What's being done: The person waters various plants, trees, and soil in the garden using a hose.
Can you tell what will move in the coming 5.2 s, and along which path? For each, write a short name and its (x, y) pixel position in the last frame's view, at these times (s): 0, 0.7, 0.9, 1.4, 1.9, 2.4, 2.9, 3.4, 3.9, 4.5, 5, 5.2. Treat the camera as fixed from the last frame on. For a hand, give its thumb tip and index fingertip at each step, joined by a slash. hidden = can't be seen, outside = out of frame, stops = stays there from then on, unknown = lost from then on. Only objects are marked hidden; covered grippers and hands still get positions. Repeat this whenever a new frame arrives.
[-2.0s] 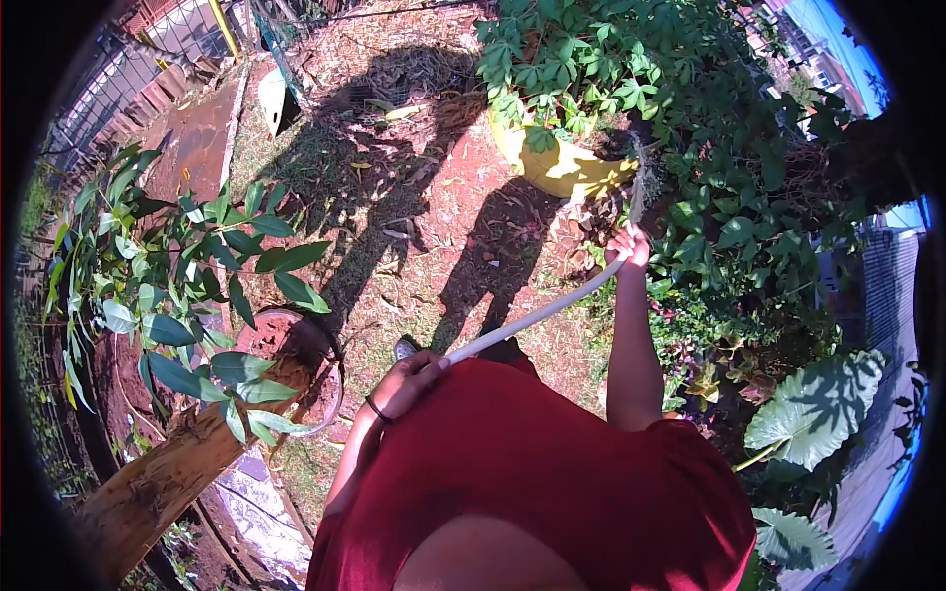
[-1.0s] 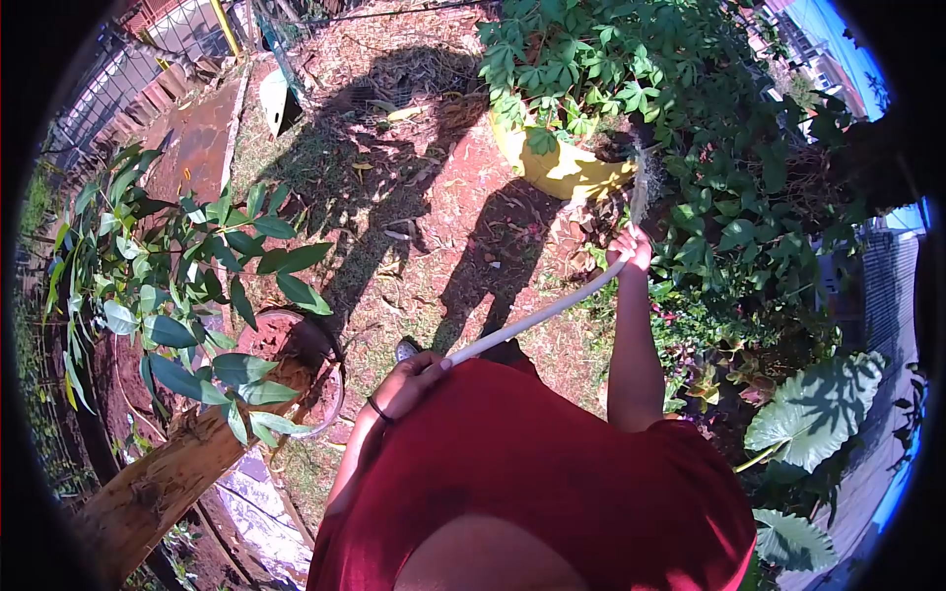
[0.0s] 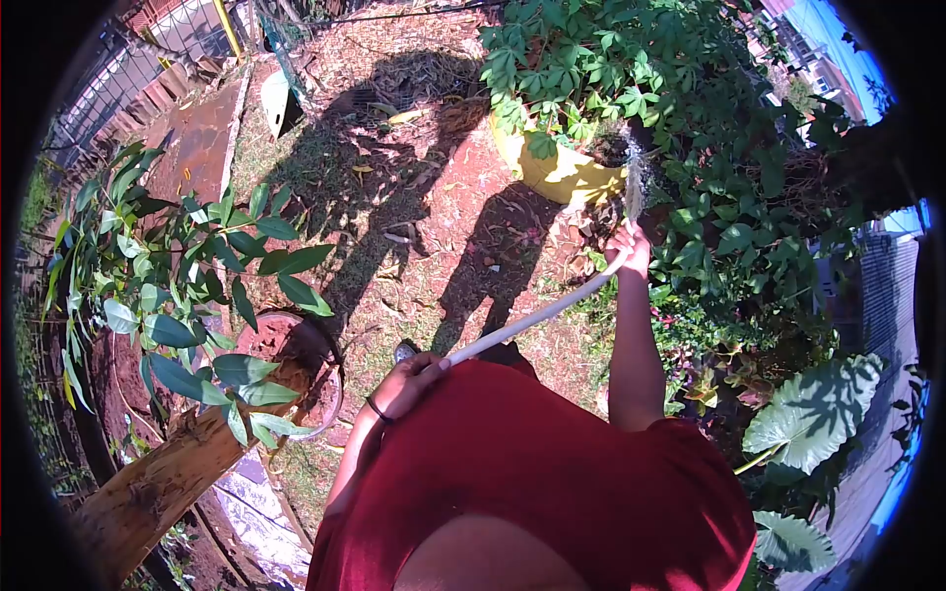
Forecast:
white garden hose: (542, 315) (540, 320) (535, 320) (532, 319) (527, 321) (521, 323) (517, 320) (520, 320) (522, 322) (528, 321) (523, 332) (519, 331)
right hand: (634, 222)/(633, 229) (614, 220)/(616, 231) (607, 220)/(609, 231) (609, 224)/(610, 233) (598, 221)/(601, 230) (584, 219)/(589, 224) (591, 217)/(591, 222) (597, 216)/(598, 226) (600, 225)/(600, 231) (613, 223)/(612, 236) (584, 236)/(593, 245) (582, 226)/(590, 236)

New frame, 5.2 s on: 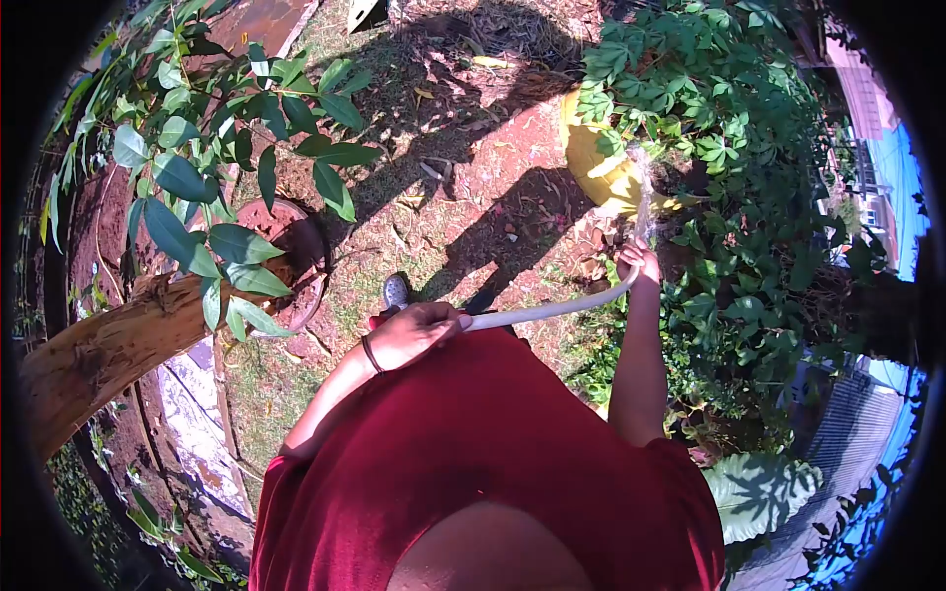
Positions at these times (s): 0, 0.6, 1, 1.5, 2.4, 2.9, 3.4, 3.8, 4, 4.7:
white garden hose: (559, 309) (556, 295) (563, 294) (564, 295) (573, 302) (589, 296) (594, 304) (598, 302) stops
left hand: (467, 322)/(452, 339) (459, 311)/(447, 327) (467, 310)/(453, 326) (467, 313)/(460, 327) (488, 320)/(469, 338) (519, 329)/(504, 341) (520, 332)/(506, 344) (528, 327)/(513, 341) (526, 329)/(513, 343) (517, 329)/(503, 344)
right hand: (638, 237)/(642, 249) (655, 236)/(653, 247) (662, 241)/(660, 251) (658, 244)/(656, 252) (655, 252)/(654, 254) (658, 251)/(654, 259) (669, 261)/(663, 270) (673, 261)/(671, 264) (673, 260)/(668, 265) (687, 243)/(681, 252)

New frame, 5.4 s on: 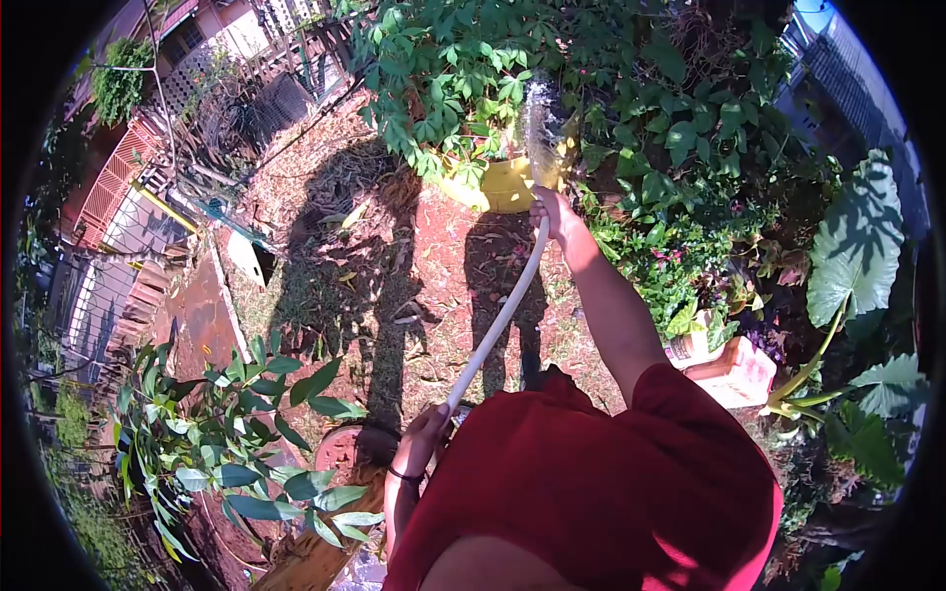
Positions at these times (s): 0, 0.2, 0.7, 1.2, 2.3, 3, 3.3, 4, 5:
white garden hose: (506, 315) (501, 314) (485, 328) (457, 345) (503, 348) (519, 358) (535, 353) (575, 340) (607, 348)
left hand: (443, 406)/(453, 418) (440, 409)/(448, 425) (425, 430)/(441, 439) (405, 453)/(423, 458) (419, 419)/(434, 429) (437, 410)/(445, 423) (454, 396)/(464, 407) (494, 394)/(499, 407) (517, 387)/(519, 400)
right hand: (536, 186)/(541, 194) (524, 186)/(529, 192) (489, 201)/(496, 208) (473, 215)/(480, 226) (589, 241)/(586, 249) (616, 299)/(613, 303) (637, 289)/(633, 297) (667, 253)/(662, 263) (711, 295)/(704, 297)

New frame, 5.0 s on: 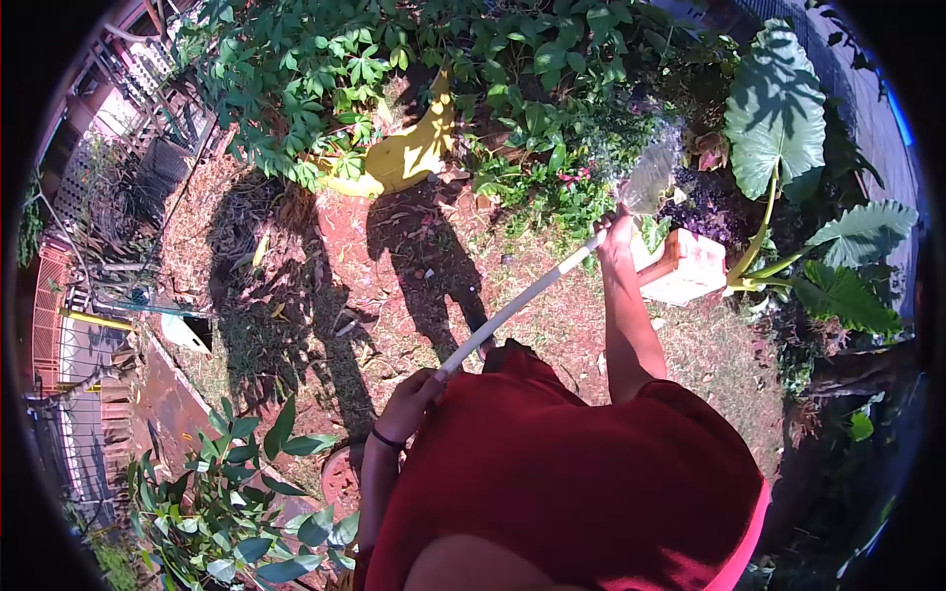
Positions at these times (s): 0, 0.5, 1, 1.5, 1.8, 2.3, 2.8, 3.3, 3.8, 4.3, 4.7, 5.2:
white garden hose: (525, 297) (538, 288) (546, 299) (552, 298) (557, 294) (553, 291) (550, 304) (544, 304) (531, 307) (520, 319) (515, 313) (511, 308)
left hand: (440, 374)/(450, 384) (452, 363)/(460, 375) (462, 368)/(466, 380) (470, 368)/(475, 381) (472, 367)/(473, 382) (467, 368)/(470, 379) (466, 364)/(469, 376) (464, 362)/(469, 372) (453, 367)/(459, 375) (449, 373)/(455, 380) (447, 373)/(452, 384) (443, 372)/(445, 386)
right hand: (624, 203)/(617, 208) (643, 207)/(636, 210) (645, 215)/(639, 217) (651, 207)/(645, 209) (652, 198)/(646, 203) (648, 197)/(642, 202) (656, 229)/(649, 233) (659, 243)/(651, 240) (627, 238)/(621, 244) (613, 252)/(607, 258) (607, 235)/(603, 240) (608, 233)/(603, 238)

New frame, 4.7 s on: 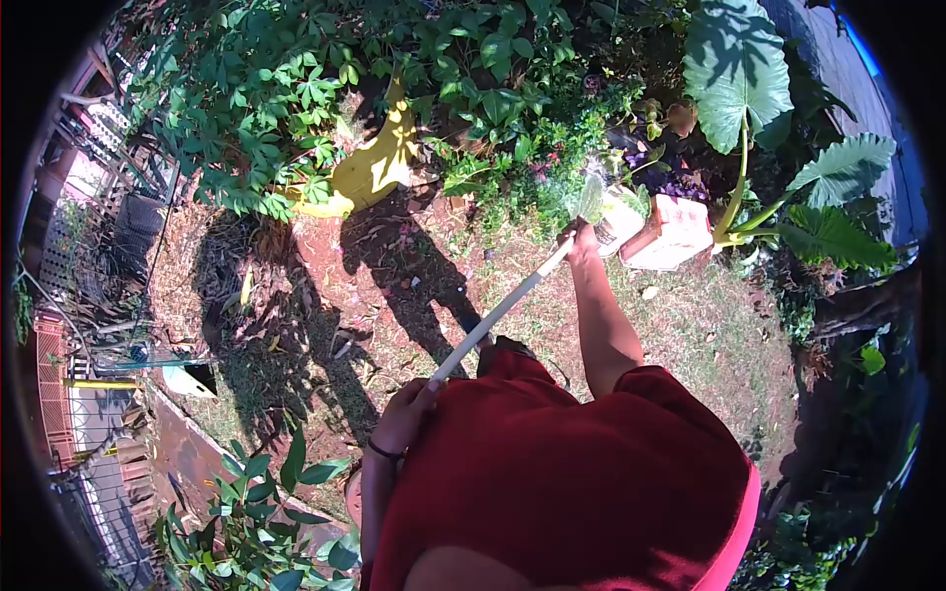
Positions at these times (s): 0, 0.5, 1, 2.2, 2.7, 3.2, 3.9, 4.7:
white garden hose: (497, 312) (492, 307) (491, 308) (433, 361) (427, 376) (407, 380) (461, 425) (589, 582)
left hand: (435, 385)/(443, 394) (431, 385)/(436, 397) (424, 384)/(433, 394) (383, 454)/(400, 453) (384, 470)/(398, 472) (395, 497)/(402, 487) (493, 519)/(492, 508) outside
right hand: (580, 215)/(576, 221) (580, 213)/(576, 219) (569, 205)/(567, 212) (475, 238)/(481, 248) (460, 246)/(463, 255) (390, 265)/(391, 265) (372, 378)/(377, 377) (491, 589)/(493, 587)

